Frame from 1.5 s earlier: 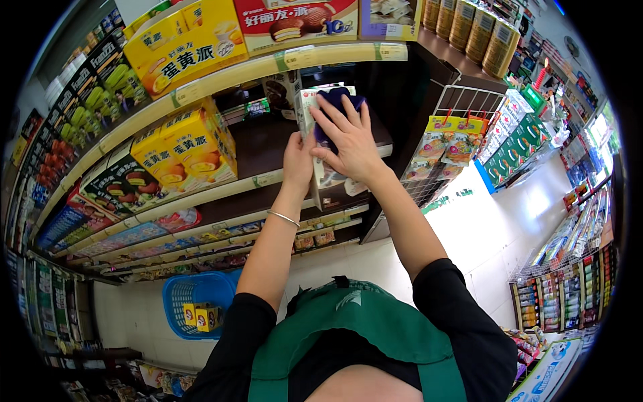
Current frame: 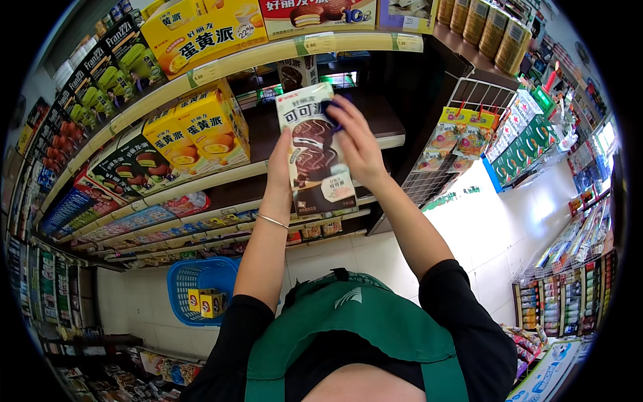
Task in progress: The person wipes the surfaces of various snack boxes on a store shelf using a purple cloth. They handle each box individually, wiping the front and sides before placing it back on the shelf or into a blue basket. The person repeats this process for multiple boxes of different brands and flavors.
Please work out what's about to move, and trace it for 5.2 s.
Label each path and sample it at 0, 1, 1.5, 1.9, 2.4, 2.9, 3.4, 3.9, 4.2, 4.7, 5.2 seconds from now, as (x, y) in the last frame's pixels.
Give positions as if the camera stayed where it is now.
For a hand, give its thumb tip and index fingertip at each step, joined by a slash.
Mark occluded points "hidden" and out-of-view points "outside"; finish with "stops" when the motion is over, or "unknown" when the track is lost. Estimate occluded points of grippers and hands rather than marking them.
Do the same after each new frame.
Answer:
purple cloth: (332, 114) (318, 175) (339, 152) (330, 141) (345, 135) (365, 170) hidden hidden hidden (357, 113) (373, 100)
white and brown cocoa pie box: (316, 151) (310, 160) (313, 154) (335, 174) (317, 156) (325, 134) (355, 89) (346, 90) (319, 89) stops
left hand: (285, 128)/(307, 125) (283, 150)/(309, 142) (290, 147)/(315, 134) (311, 156)/(336, 149) (284, 144)/(307, 138) (304, 139)/(294, 111) (323, 118)/(310, 104) (346, 108)/(328, 90) (320, 107)/(294, 93) (360, 118)/(353, 112) (373, 116)/(357, 103)
right hand: (339, 136)/(330, 114) (337, 180)/(315, 171) (351, 170)/(341, 157) (342, 145)/(332, 129) (344, 137)/(337, 136) (334, 162)/(337, 132) (356, 114)/(374, 98) (354, 115)/(363, 99) (336, 124)/(340, 107) (344, 141)/(340, 121) (359, 104)/(368, 95)

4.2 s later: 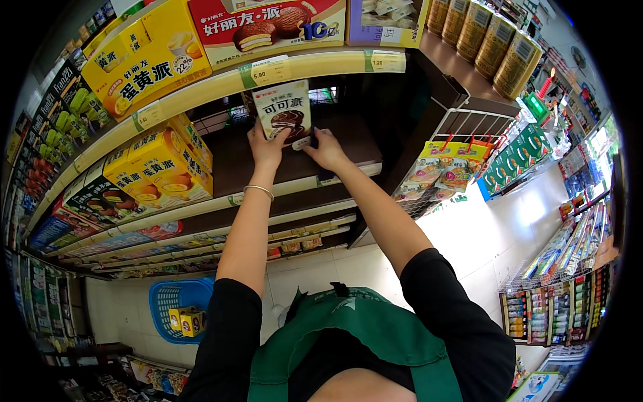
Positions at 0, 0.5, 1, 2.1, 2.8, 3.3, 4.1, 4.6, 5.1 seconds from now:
purple cloth: hidden (331, 133) (349, 117) (235, 162) (242, 130) (250, 159) (352, 172) (252, 189) (215, 212)
left hand: (288, 131)/(260, 115) (330, 146)/(324, 137) (346, 140)/(330, 124) (244, 173)/(247, 164) (249, 141)/(247, 136) (271, 163)/(262, 178) (380, 197)/(370, 169) (266, 212)/(251, 188) (205, 211)/(210, 206)
right hand: (306, 148)/(311, 129) (316, 165)/(312, 143) (334, 122)/(345, 110) (242, 193)/(234, 176) (246, 161)/(241, 135) (262, 194)/(254, 171) (350, 180)/(354, 174) (251, 201)/(253, 197) (215, 205)/(215, 199)

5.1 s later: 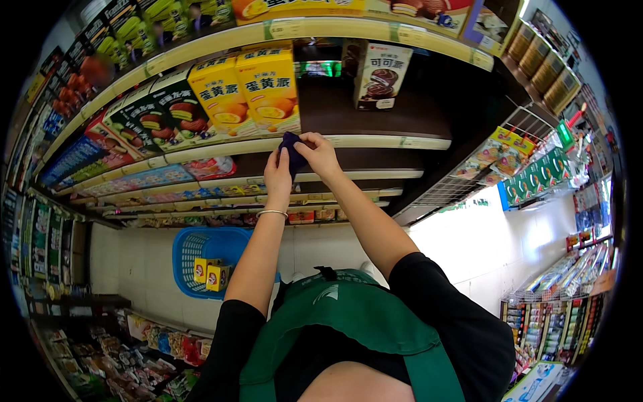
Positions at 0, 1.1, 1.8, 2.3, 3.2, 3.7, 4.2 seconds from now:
purple cloth: (292, 151) hidden (434, 116) (435, 121) (439, 134) (320, 123) (299, 123)
white and brown cocoa pie box: (382, 76) (420, 80) (432, 84) (420, 81) stops
white and brown cocoa pie box: (351, 58) (351, 58) (362, 68) (395, 81) (451, 100) stops
left hand: (284, 147)/(286, 145) (406, 97)/(390, 80) (364, 60)/(336, 44) (401, 96)/(361, 63) (427, 108)/(405, 93) (289, 109)/(275, 99) (268, 114)/(252, 107)
right hand: (296, 143)/(296, 138) (413, 102)/(434, 92) (427, 110)/(441, 104) (438, 112)/(448, 110) (436, 127)/(446, 119) (311, 109)/(325, 82) (283, 113)/(299, 81)

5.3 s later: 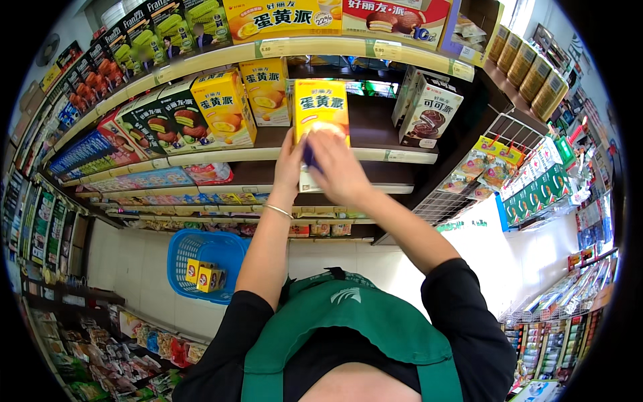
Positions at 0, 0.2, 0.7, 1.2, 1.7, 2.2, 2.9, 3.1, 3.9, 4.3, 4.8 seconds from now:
purple cloth: (310, 153) (320, 113) (315, 86) (348, 80) (314, 132) (293, 177) (311, 130) (297, 180) (369, 85) (355, 97) (365, 151)
yellow egg yolk pie box: (321, 131) (332, 142) (328, 150) (326, 146) (322, 146) (311, 124) (317, 140) (308, 139) (353, 158) (356, 162) (325, 122)
left hand: (304, 136)/(304, 125) (311, 143)/(312, 131) (315, 157)/(302, 132) (312, 151)/(302, 129) (292, 145)/(318, 142) (276, 147)/(307, 137) (297, 143)/(316, 131) (293, 146)/(310, 137) (320, 153)/(341, 151) (335, 154)/(328, 137) (315, 136)/(295, 115)
right hand: (311, 172)/(311, 139) (326, 125)/(325, 95) (321, 101)/(314, 84) (347, 82)/(337, 74) (334, 133)/(322, 112) (321, 178)/(297, 167) (324, 156)/(304, 135) (319, 193)/(297, 179) (383, 85)/(366, 87) (358, 109)/(350, 98) (364, 146)/(364, 134)

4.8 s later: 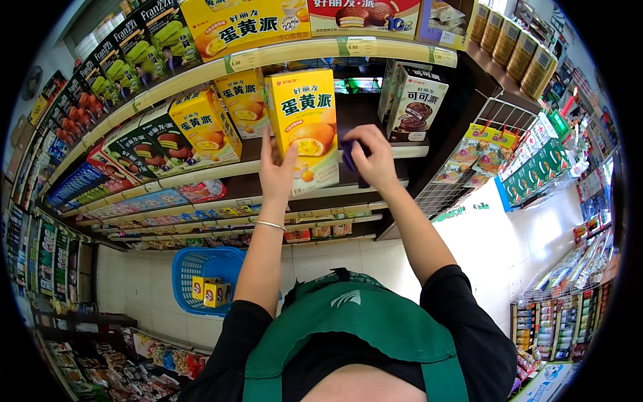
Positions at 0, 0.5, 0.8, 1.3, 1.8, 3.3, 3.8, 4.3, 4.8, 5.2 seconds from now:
purple cloth: (351, 154) (361, 124) (366, 132) (367, 135) (298, 142) (285, 133) (283, 113) (297, 175) (350, 130) (293, 159)
yellow egg yolk pie box: (304, 131) (351, 89) (358, 90) (370, 87) (364, 89) stops
yellow egg yolk pie box: (244, 104) (244, 104) (244, 104) (244, 104) (244, 104) (297, 144) (297, 157) (295, 155) (318, 175) (299, 160)
left hand: (297, 145)/(276, 126) (331, 114)/(318, 95) (343, 119)/(332, 106) (350, 117)/(338, 103) (271, 136)/(264, 128) (283, 165)/(282, 155) (284, 175)/(282, 164) (281, 171)/(281, 163) (292, 181)/(299, 175) (278, 177)/(302, 169)
right hand: (349, 149)/(348, 136) (353, 119)/(367, 98) (358, 129)/(376, 113) (361, 133)/(375, 116) (285, 125)/(300, 101) (299, 150)/(294, 134) (283, 133)/(280, 111) (301, 195)/(293, 173) (341, 108)/(335, 108) (313, 177)/(300, 159)

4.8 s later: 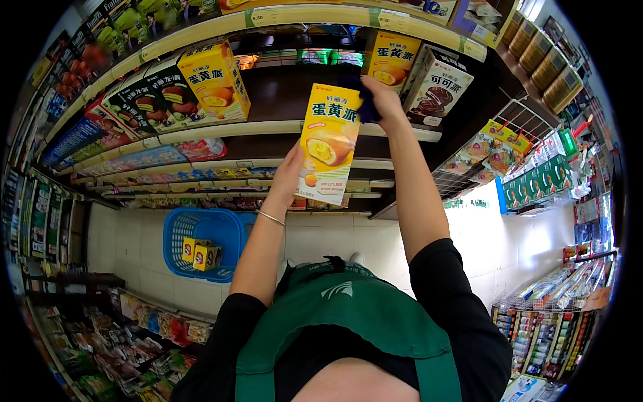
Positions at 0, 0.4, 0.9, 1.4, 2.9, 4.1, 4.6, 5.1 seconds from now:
purple cloth: (366, 103) (306, 123) (367, 95) hidden (403, 144) (289, 125) (248, 107) (283, 127)
yellow egg yolk pie box: (329, 144) (311, 125) (339, 145) (326, 133) (375, 72) (395, 80) stops
yellow egg yolk pie box: (215, 84) (215, 84) (215, 84) (215, 84) (215, 84) (215, 84) (219, 81) (238, 104)
left hand: (300, 147)/(307, 141) (286, 141)/(311, 136) (303, 147)/(332, 149) (291, 144)/(320, 141) (367, 107)/(347, 83) (249, 115)/(236, 104) (205, 124)/(193, 115) (240, 120)/(230, 100)
right hand: (361, 80)/(353, 79) (325, 145)/(313, 124) (359, 70)/(354, 67) (347, 123)/(333, 120) (411, 142)/(406, 133) (291, 102)/(288, 107) (233, 94)/(248, 68) (270, 97)/(274, 84)

